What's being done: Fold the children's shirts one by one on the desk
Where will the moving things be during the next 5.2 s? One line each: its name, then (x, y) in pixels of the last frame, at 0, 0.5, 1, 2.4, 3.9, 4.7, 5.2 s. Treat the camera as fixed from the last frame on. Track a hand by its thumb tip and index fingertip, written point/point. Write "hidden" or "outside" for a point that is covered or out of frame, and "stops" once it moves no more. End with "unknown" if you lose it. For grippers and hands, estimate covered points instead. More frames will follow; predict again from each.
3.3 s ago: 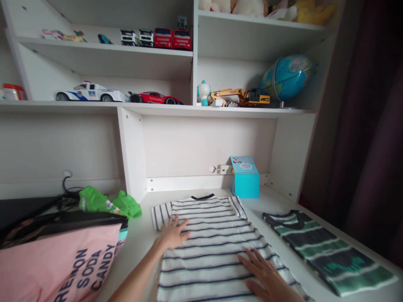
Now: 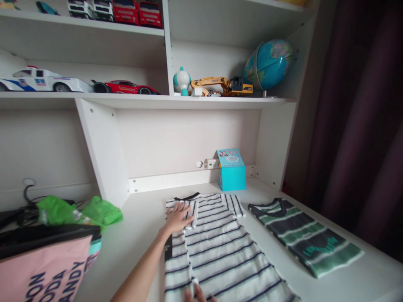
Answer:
white shirt with black stripes: (217, 245) (217, 244) (222, 246) (198, 249) (201, 260) (200, 252) (199, 247)

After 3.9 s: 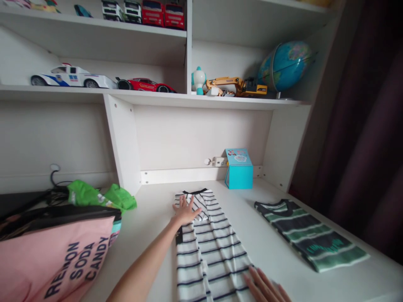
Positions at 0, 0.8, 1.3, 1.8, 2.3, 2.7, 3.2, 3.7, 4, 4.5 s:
white shirt with black stripes: (209, 247) (208, 240) (208, 235) (207, 235) (214, 193) (221, 236) (223, 237) (223, 240) (224, 243) (281, 234)

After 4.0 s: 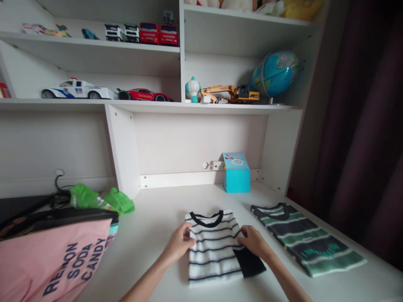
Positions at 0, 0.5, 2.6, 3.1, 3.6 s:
white shirt with black stripes: (217, 247) (272, 238) (233, 217) stops
bright green shirt: (102, 200) (102, 200) (102, 200) (91, 201) (91, 174)
left hand: (194, 242)/(194, 227) (246, 230)/(248, 220) unknown
right hand: (242, 238)/(242, 239) (291, 222)/(286, 213) (131, 218)/(127, 217) (103, 208)/(109, 204) (110, 136)/(115, 136)

